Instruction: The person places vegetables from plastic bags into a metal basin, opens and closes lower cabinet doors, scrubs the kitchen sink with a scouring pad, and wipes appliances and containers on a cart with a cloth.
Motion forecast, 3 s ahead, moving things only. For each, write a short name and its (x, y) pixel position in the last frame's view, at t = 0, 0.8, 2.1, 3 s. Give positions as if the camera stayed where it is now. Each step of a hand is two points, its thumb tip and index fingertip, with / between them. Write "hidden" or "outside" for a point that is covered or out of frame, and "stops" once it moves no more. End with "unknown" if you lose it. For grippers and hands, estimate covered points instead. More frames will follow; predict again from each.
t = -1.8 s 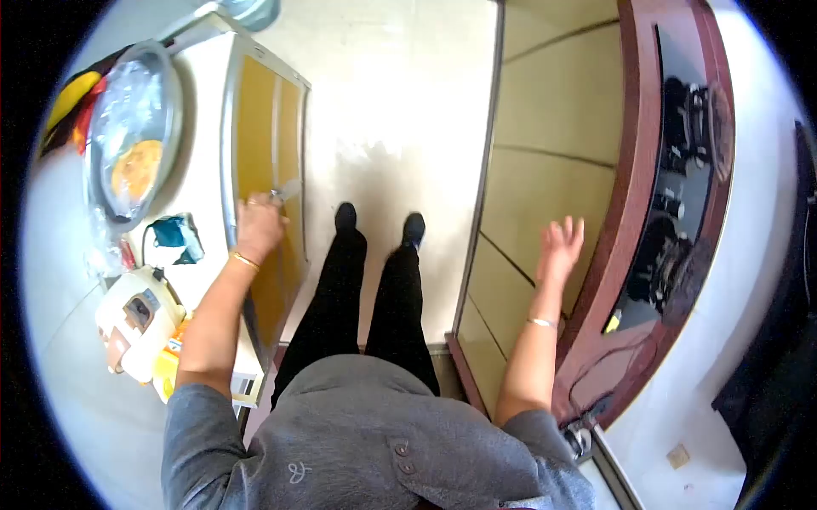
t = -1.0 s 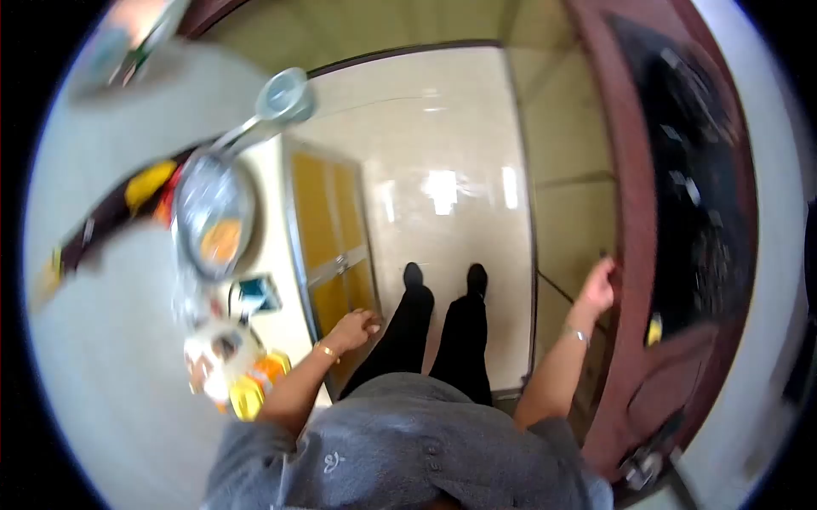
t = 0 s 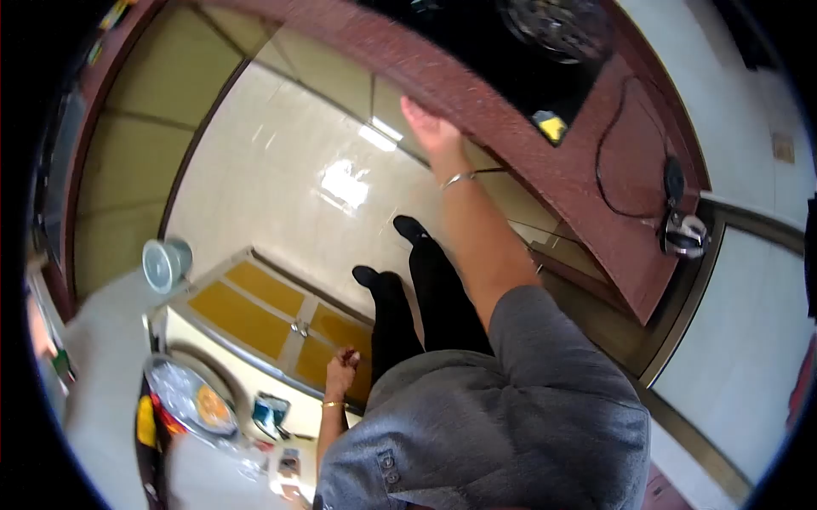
olive metal-framed cabinet door: (406, 121) (415, 129) (436, 214) (442, 216)
left hand: (357, 355)/(352, 349) (377, 367)/(374, 360) (356, 348)/(353, 342) (371, 62)/(341, 56)
right hand: (436, 104)/(427, 91) (443, 109)/(439, 98) (456, 227)/(465, 230) (452, 234)/(459, 231)

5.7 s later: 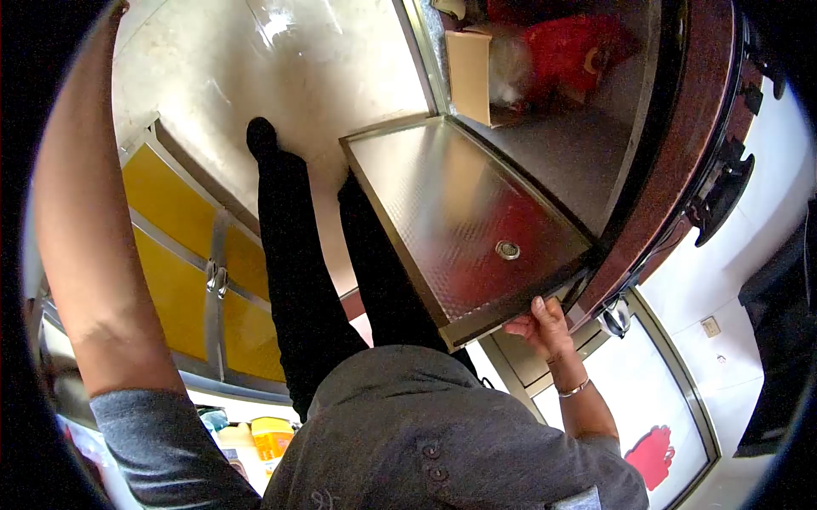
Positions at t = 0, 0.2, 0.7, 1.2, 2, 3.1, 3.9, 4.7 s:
olive metal-framed cabinet door: (462, 223) (462, 222) (464, 191) (489, 121) (477, 112) stops
olive metal-framed cabinet door: hidden hidden (416, 19) (561, 109) (586, 183) hidden hidden hidden
olive metal-framed cabinet door: hidden hidden hidden (531, 271) (531, 271) (522, 282) (511, 324) (500, 321)
olive metal-framed cabinet door: (516, 213) (516, 213) (516, 213) (516, 213) (516, 213) (516, 213) (518, 238) (453, 230)
right hand: (535, 298)/(529, 298) (540, 298)/(526, 300) (559, 276)/(555, 289) (603, 243)/(619, 209) (559, 300)/(558, 295) (552, 313)/(556, 309) (519, 347)/(517, 344) (514, 351)/(514, 347)

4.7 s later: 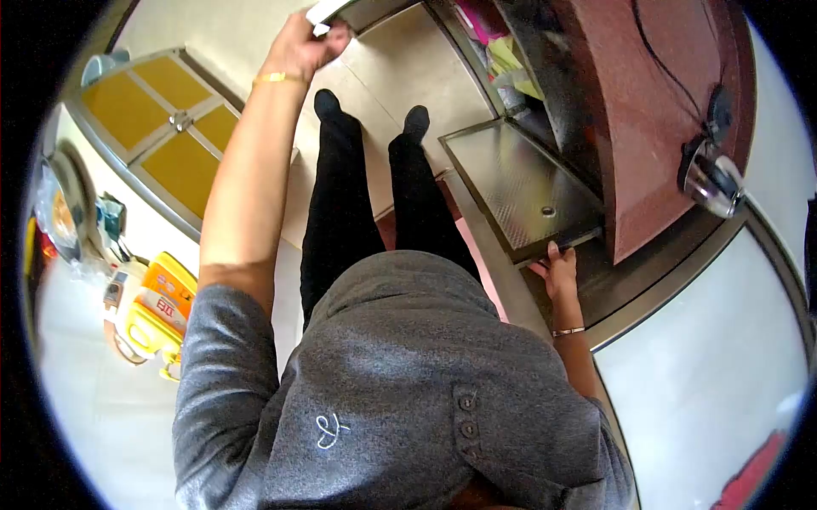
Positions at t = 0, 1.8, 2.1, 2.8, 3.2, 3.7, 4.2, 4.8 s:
olive metal-framed cabinet door: (521, 189) hidden hidden (517, 183) (529, 167) (523, 108) (523, 108) hidden
olive metal-framed cabinet door: (373, 13) hidden hidden hidden (482, 32) (489, 20) stops

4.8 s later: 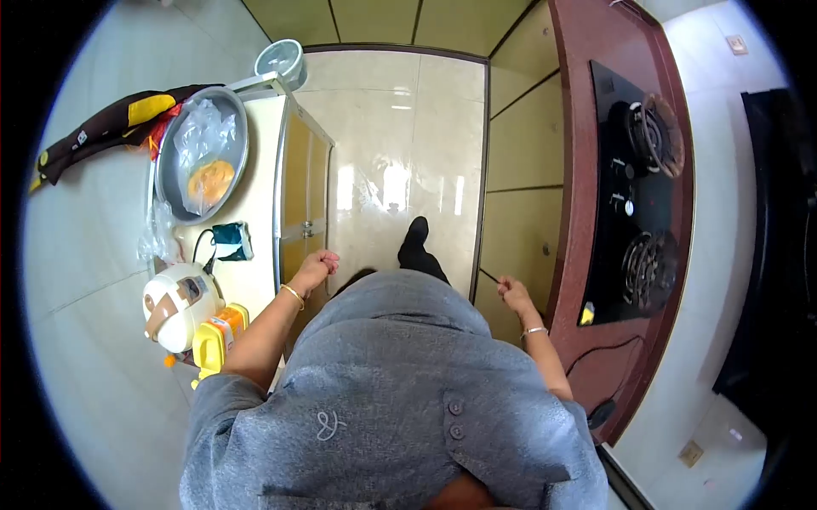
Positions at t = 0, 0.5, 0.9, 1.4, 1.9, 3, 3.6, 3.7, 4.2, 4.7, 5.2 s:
olive metal-framed cabinet door: (525, 57) (525, 57) (525, 57) (523, 60) (502, 56) (487, 83) (489, 82) (489, 82) (495, 81) (521, 60) (521, 74)
left hand: (333, 265)/(338, 260) (363, 175)/(359, 170) (359, 88)/(356, 92) (369, 64)/(364, 67) (406, 16)/(405, 15) (450, 13)/(450, 12) (447, 14)/(443, 9) (447, 11)/(440, 5) (426, 16)/(421, 15) (412, 15)/(409, 17) outside
right hand: (500, 286)/(500, 288) (490, 93)/(488, 96) (534, 32)/(538, 34) (561, 34)/(560, 29) (545, 27)/(539, 26) (530, 41)/(529, 49) (525, 34)/(524, 43) (528, 37)/(523, 44) (530, 29)/(518, 30) (537, 14)/(542, 18) outside

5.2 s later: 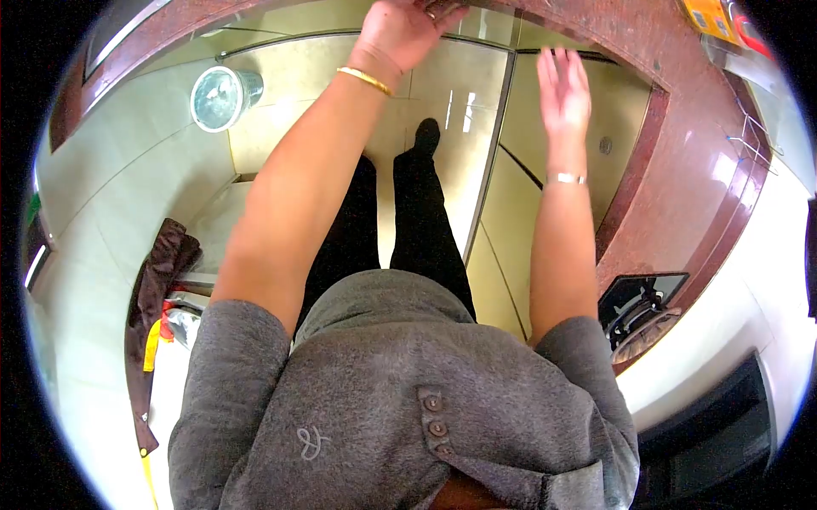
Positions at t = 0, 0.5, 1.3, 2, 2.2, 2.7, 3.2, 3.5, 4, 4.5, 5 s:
olive metal-framed cabinet door: (485, 25) (476, 26) (486, 30) (498, 38) (498, 42) (480, 49) (456, 85) (445, 78) (337, 87) (319, 77) (323, 83)
left hand: outside outside outside outside outside outside (511, 79)/(505, 84) (499, 83)/(482, 88) (384, 90)/(382, 97) (359, 82)/(364, 85) (388, 95)/(392, 90)
right hand: (572, 62)/(569, 55) (547, 24)/(554, 10) (575, 14)/(574, 8) (619, 40)/(620, 33) (614, 45)/(623, 34) (601, 72)/(603, 65) (527, 149)/(511, 133) (410, 233)/(400, 226) (407, 274)/(407, 271) (426, 279)/(424, 276) (427, 281)/(426, 278)

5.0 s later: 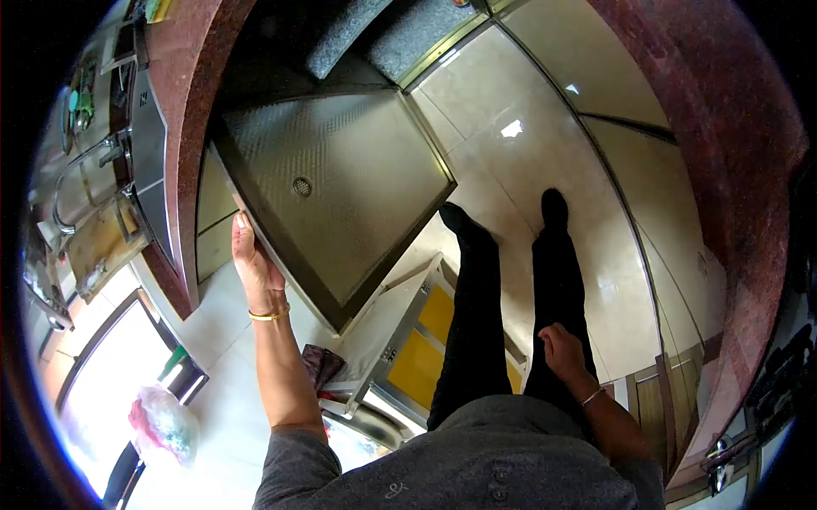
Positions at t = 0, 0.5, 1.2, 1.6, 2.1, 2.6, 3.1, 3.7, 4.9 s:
olive metal-framed cabinet door: (338, 194) (321, 114) (234, 193) stops
olive metal-framed cabinet door: (214, 198) (214, 198) (214, 198) (202, 230) (223, 259) (287, 240) (273, 260) (228, 255) (217, 258)
olive metal-framed cabinet door: (214, 249) (214, 249) (214, 249) (214, 249) (214, 249) (214, 249) (214, 249) (214, 249) (224, 324)
left hand: (240, 216)/(256, 203) (275, 256)/(300, 221) (214, 230)/(213, 215) (196, 213)/(194, 204) (221, 253)/(223, 242) (261, 282)/(257, 249) (257, 277)/(262, 250) (207, 219)/(211, 209) (224, 304)/(228, 304)
right hand: (547, 338)/(545, 334) (447, 274)/(437, 241) outside (129, 161)/(132, 162) (161, 122)/(163, 109) (167, 110)/(168, 95) (166, 114)/(167, 98) stops

